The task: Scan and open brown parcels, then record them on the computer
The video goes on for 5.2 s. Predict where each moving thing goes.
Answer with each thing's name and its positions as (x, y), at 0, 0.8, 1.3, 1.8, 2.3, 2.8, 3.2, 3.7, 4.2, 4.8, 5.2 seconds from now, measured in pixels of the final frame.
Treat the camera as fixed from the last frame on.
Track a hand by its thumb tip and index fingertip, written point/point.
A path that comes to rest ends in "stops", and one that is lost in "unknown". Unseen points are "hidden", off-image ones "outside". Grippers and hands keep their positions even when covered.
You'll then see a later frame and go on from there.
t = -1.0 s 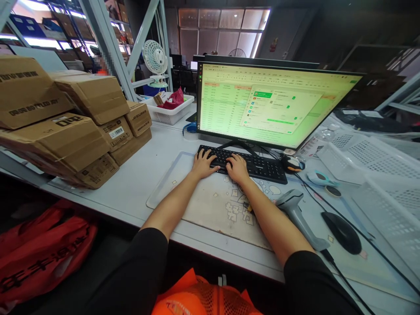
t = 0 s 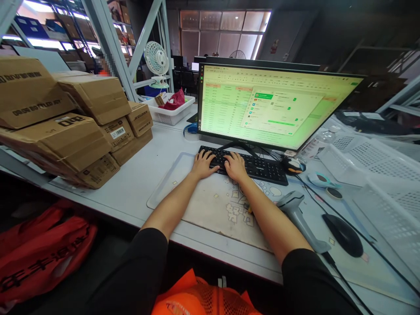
right hand: (225, 161)/(223, 157) (232, 164)/(229, 160) (222, 173)/(219, 165) (224, 171)/(222, 164) (227, 167)/(226, 160) (222, 169)/(219, 164) (227, 166)/(226, 160) (226, 166)/(224, 161) (229, 166)/(227, 161) (223, 163)/(222, 156) (222, 160)/(223, 155)

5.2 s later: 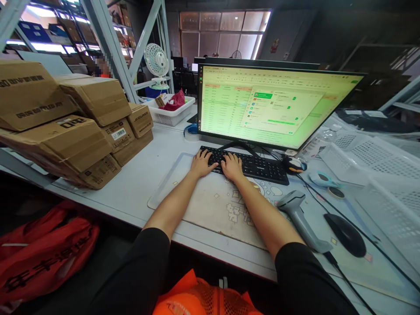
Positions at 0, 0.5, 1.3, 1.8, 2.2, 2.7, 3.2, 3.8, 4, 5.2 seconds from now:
right hand: (222, 160)/(223, 155) (227, 162)/(226, 156) (228, 162)/(227, 158) (231, 163)/(228, 159) (228, 161)/(227, 156) (231, 161)/(229, 158) (234, 161)/(231, 156) (232, 162)/(230, 159) (232, 162)/(231, 159) (227, 165)/(231, 160)

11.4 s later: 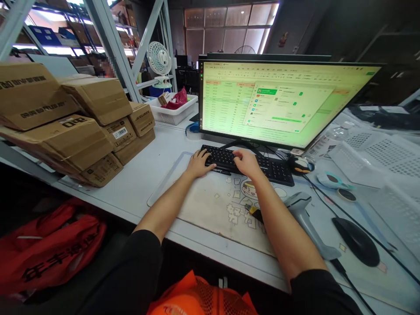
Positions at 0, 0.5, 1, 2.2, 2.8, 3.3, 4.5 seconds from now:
right hand: (234, 157)/(228, 153) (234, 164)/(232, 157) (234, 162)/(234, 155) (240, 164)/(246, 158) (239, 163)/(242, 156) (234, 163)/(233, 156) (227, 166)/(225, 162)

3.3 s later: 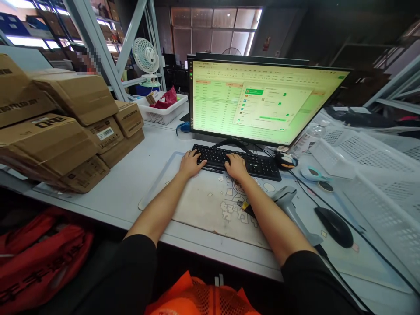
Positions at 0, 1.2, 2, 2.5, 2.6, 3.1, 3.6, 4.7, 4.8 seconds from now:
right hand: (226, 162)/(225, 155) (219, 165)/(217, 162) (235, 175)/(231, 168) (314, 201)/(308, 192) (313, 197)/(306, 188) (249, 169)/(247, 160) (238, 163)/(238, 154) (246, 170)/(242, 162) (269, 176)/(265, 167)

